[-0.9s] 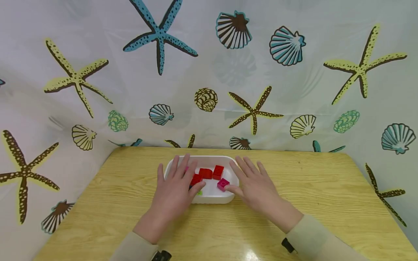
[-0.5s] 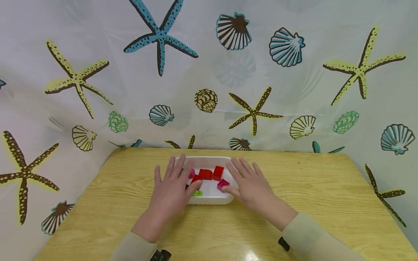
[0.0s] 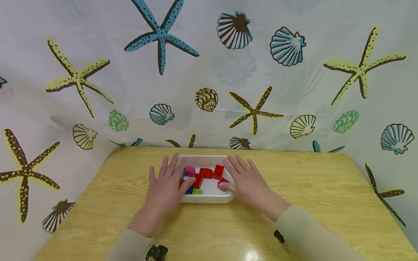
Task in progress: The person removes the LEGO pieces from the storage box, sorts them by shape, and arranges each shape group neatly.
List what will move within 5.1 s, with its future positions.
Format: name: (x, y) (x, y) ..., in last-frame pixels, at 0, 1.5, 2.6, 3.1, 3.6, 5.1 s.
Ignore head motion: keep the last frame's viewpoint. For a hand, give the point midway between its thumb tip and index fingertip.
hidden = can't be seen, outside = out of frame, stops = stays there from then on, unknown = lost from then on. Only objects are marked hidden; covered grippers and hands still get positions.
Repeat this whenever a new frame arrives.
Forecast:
red LEGO brick: (218, 172) (218, 172) (218, 172) (221, 172) (220, 172) (249, 163)

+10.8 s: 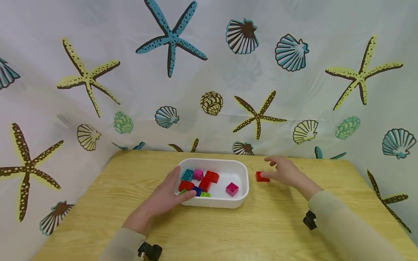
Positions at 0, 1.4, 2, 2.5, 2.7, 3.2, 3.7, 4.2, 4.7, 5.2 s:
red LEGO brick: (212, 177) (212, 177) (212, 177) (212, 176) (211, 176) (212, 177) (212, 175) (216, 168) (233, 162) (261, 163)
right hand: (246, 164) (203, 169) (202, 172) (201, 173) (201, 174) (200, 174) (201, 172) (205, 166) (221, 159) (246, 160)

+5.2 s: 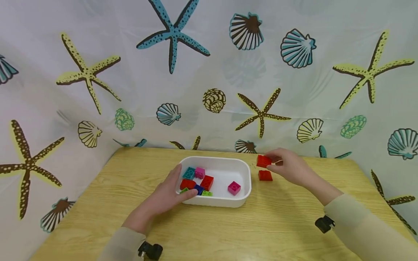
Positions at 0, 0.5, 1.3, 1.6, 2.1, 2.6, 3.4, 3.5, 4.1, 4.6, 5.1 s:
red LEGO brick: (264, 162) (281, 169) (285, 175) stops
right hand: (248, 158) (263, 166) (268, 171) (268, 172) (267, 172) (266, 173) (243, 160) (239, 159) (215, 161) (202, 167) (196, 176)

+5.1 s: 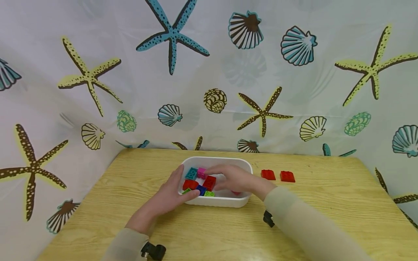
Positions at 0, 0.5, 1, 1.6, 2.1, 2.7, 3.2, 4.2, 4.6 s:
red LEGO brick: (210, 183) (210, 183) (210, 183) (210, 184) (210, 184) (212, 180) (216, 176) (246, 165) (260, 164)
right hand: (198, 176) (197, 177) (197, 179) (198, 179) (198, 179) (197, 176) (200, 172) (224, 162) (236, 162)

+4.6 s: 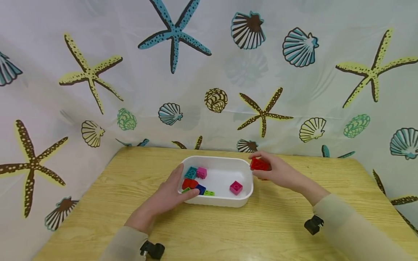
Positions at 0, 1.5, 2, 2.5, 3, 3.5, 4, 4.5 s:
red LEGO brick: (259, 165) (295, 170) (306, 173) (304, 177) stops
right hand: (235, 161) (271, 163) (280, 167) (281, 170) (281, 172) (280, 172) (279, 168) (267, 154)

